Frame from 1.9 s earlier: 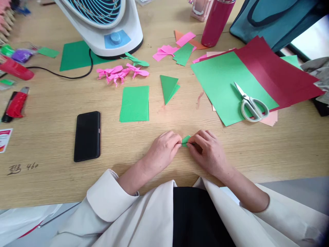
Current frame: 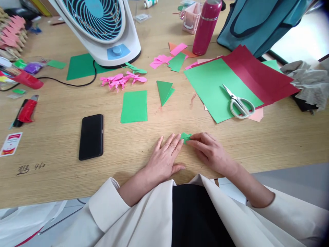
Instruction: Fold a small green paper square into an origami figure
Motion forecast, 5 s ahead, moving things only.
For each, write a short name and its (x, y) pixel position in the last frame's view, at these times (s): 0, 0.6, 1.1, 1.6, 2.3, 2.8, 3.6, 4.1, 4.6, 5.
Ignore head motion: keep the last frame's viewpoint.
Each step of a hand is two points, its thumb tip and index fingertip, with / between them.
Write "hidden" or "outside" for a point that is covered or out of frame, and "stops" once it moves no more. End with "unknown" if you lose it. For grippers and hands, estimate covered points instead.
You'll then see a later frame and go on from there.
small green origami paper: (186, 138) (186, 137) (185, 136) (181, 137) (188, 118) (175, 108) (173, 119) (174, 116) stops
left hand: (186, 167)/(183, 141) (187, 168)/(184, 141) (188, 169)/(183, 141) (179, 142)/(178, 137) (189, 126)/(184, 125) (182, 112)/(176, 109) (180, 117)/(175, 119) (179, 115)/(172, 120) (178, 113)/(170, 121) (178, 113)/(172, 118)
right hand: (196, 148)/(185, 143) (195, 151)/(184, 143) (186, 153)/(183, 139) (186, 153)/(182, 139) (190, 129)/(189, 131) (175, 120)/(179, 124) (176, 119)/(182, 128) (172, 122)/(179, 130) (171, 125)/(177, 135) (172, 125)/(178, 135)

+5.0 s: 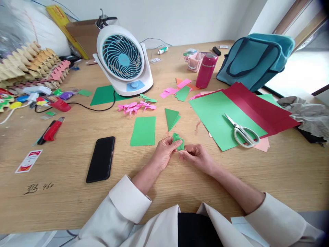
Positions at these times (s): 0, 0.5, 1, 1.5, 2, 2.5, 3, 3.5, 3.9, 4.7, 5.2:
small green origami paper: (178, 142) (179, 141) (182, 147) (185, 147) (188, 156) (190, 164) stops
left hand: (185, 142)/(178, 145) (184, 143)/(178, 148) (184, 147)/(183, 150) (182, 140)/(186, 149) (184, 157)/(183, 154) (183, 165)/(188, 165) (186, 163)/(188, 164) (185, 165)/(188, 165) (185, 166)/(189, 167) (184, 168)/(190, 166) (184, 172)/(191, 165)
right hand: (179, 152)/(184, 162) (178, 152)/(190, 159) (190, 144)/(188, 142) (187, 147)/(187, 145) (189, 157)/(185, 149) (195, 163)/(188, 161) (196, 161)/(190, 161) (197, 161)/(193, 163) (198, 161)/(195, 165) (197, 163)/(195, 168) (204, 165)/(200, 168)

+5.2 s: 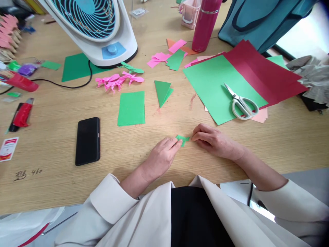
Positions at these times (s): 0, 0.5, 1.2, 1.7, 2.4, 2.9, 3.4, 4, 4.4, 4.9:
left hand: (176, 148)/(184, 142) (182, 148)/(188, 140) (182, 152)/(188, 140) (186, 163)/(189, 140) (178, 151)/(182, 144) (181, 143)/(183, 143) stops
right hand: (197, 140)/(193, 144) (198, 138)/(192, 140) (199, 137)/(193, 139) (198, 137)/(192, 139) (191, 142)/(187, 141) (189, 140)/(189, 142) (188, 139)/(190, 142) (193, 140)/(191, 141) (196, 144)/(187, 142) (195, 144)/(189, 142)

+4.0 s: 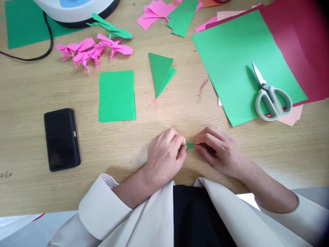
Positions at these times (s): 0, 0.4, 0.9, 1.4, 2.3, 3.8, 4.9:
small green origami paper: (189, 145) (186, 144) (187, 144) (189, 143) (186, 142) (186, 148) (177, 122)
left hand: (182, 145)/(183, 148) (182, 144)/(182, 147) (182, 145)/(182, 146) (182, 144)/(182, 146) (180, 151)/(186, 146) (183, 149)/(183, 148) (175, 120)/(168, 115)
right hand: (198, 146)/(196, 147) (201, 151)/(190, 148) (200, 150)/(192, 148) (200, 152)/(192, 149) (200, 153)/(189, 148) (194, 147)/(191, 146) (175, 129)/(181, 119)

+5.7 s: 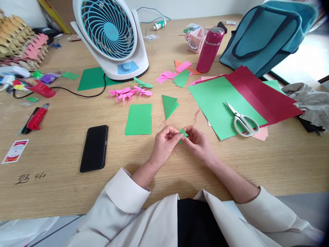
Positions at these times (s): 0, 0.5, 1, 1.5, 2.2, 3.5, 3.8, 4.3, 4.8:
small green origami paper: (183, 134) (183, 137) (183, 137) (182, 141) (183, 144) (185, 150) stops
left hand: (184, 134)/(179, 137) (184, 135)/(177, 139) (181, 132)/(177, 140) (185, 140)/(180, 143) (182, 144)/(181, 142) (182, 149)/(184, 151) (182, 150)/(186, 148) (183, 151)/(182, 147) (179, 149)/(180, 149)
right hand: (180, 136)/(182, 136) (180, 138)/(183, 142) (182, 138)/(186, 142) (180, 143)/(187, 148) (185, 147)/(188, 148) (189, 150)/(187, 150) (190, 151)/(188, 150) (190, 152)/(185, 153) (188, 151)/(183, 152)

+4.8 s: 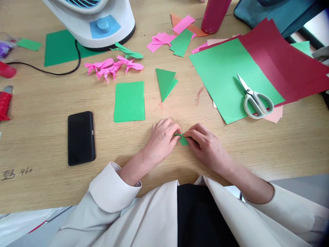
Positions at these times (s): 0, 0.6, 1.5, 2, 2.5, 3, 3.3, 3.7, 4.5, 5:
left hand: (179, 136)/(179, 135) (177, 140)/(177, 144) (177, 139)/(178, 141) (175, 137)/(175, 140) (175, 138)/(175, 140) (172, 137)/(174, 139) (171, 146)/(180, 139) stops
right hand: (189, 138)/(183, 140) (187, 139)/(185, 144) (184, 139)/(183, 141) (185, 139)/(185, 142) (189, 142)/(182, 142) (191, 144)/(180, 141) (191, 145)/(180, 141) (191, 144)/(179, 143) (194, 148)/(181, 145) (194, 148)/(182, 143)

